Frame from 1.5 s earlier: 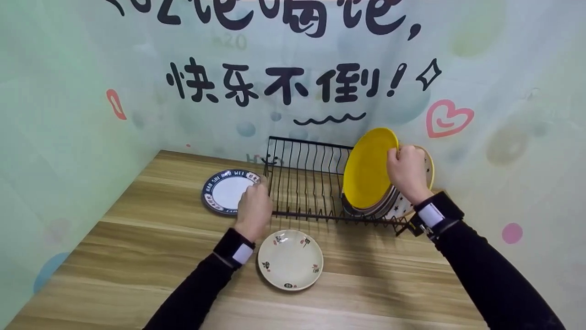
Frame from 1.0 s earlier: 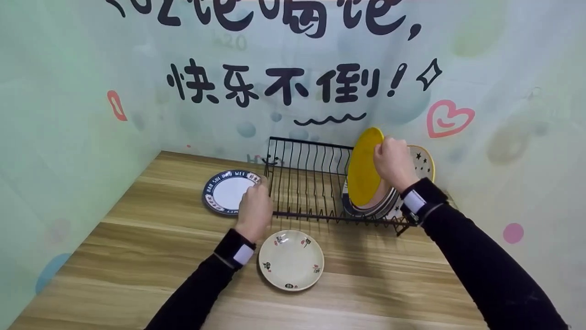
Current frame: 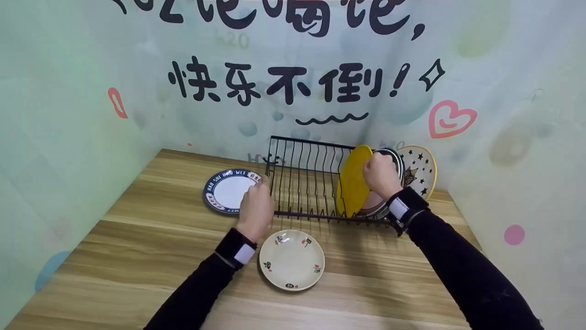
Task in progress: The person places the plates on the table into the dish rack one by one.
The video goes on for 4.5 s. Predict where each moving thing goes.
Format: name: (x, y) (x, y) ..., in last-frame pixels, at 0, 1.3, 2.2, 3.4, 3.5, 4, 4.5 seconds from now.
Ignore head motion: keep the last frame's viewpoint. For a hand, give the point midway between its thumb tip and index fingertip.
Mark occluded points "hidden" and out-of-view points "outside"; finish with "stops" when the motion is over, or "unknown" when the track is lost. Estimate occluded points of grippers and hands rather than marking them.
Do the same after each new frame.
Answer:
right hand: (369, 160) (379, 153) (424, 146) (424, 203) (421, 205) stops

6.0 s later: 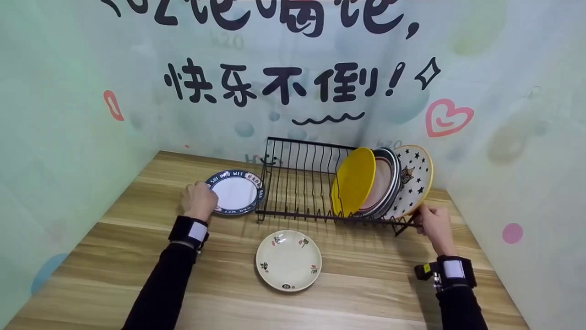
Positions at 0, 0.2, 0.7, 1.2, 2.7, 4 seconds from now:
white plate with blue lettered rim: (233, 192) (233, 192) (233, 193) (233, 192) (228, 180) (225, 149)
left hand: (205, 186) (203, 187) (204, 192) (204, 192) (200, 177) (194, 146)
right hand: (414, 205) (415, 205) (415, 204) (415, 205) (415, 205) (441, 193)

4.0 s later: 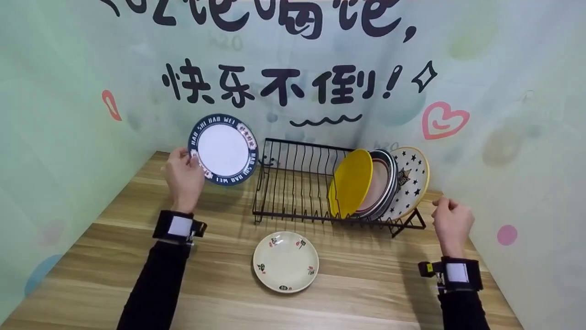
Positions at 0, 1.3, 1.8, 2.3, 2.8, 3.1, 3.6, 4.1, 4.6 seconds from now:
white plate with blue lettered rim: (223, 149) (300, 170) (325, 191) (332, 202) (334, 206) (334, 209) (337, 208) (354, 187) (352, 165)
left hand: (192, 147) (262, 158) (287, 175) (295, 182) (298, 186) (295, 184) (256, 173) (259, 178) (259, 179)
right hand: (437, 195) (376, 187) (363, 189) (358, 193) (360, 197) (360, 198) (365, 198) (381, 176) (378, 150)

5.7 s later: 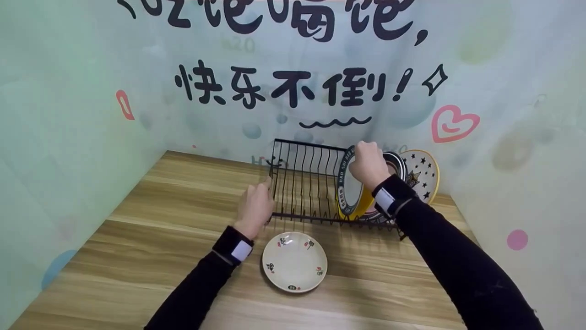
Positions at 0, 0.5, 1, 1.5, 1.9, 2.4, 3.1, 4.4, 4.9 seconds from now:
left hand: (267, 178) (267, 178) (268, 178) (268, 178) (269, 180) (269, 179) (268, 177) (267, 178) (247, 193)
right hand: (358, 155) (356, 160) (358, 162) (355, 170) (358, 171) (362, 165) (384, 160) (424, 210) (423, 211)

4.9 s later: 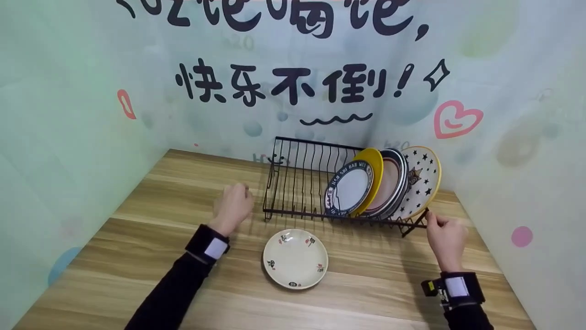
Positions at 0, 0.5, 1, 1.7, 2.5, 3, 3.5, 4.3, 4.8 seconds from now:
cream plate with small motifs: (296, 259) (296, 259) (296, 259) (296, 258) (301, 258) (310, 252) (318, 234) (324, 225) (326, 226)
left hand: (248, 191) (256, 222) (267, 234) (268, 235) (281, 228) (292, 223) (296, 207) (297, 200) (298, 200)
right hand: (425, 208) (425, 209) (425, 209) (425, 209) (425, 208) (425, 209) (439, 195) (376, 199) (357, 202)

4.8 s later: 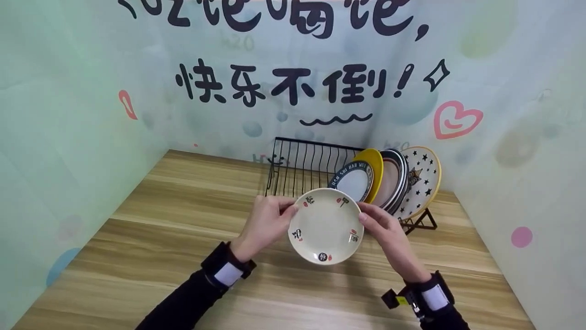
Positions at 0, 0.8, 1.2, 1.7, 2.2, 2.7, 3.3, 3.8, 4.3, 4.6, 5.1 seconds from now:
left hand: (298, 200) (301, 202) (302, 202) (302, 204) (302, 206) (304, 209) (303, 202) (269, 173) (268, 182) stops
right hand: (357, 202) (350, 211) (351, 213) (350, 215) (349, 217) (351, 216) (352, 217) (353, 216) (354, 216) (354, 216) (355, 206)

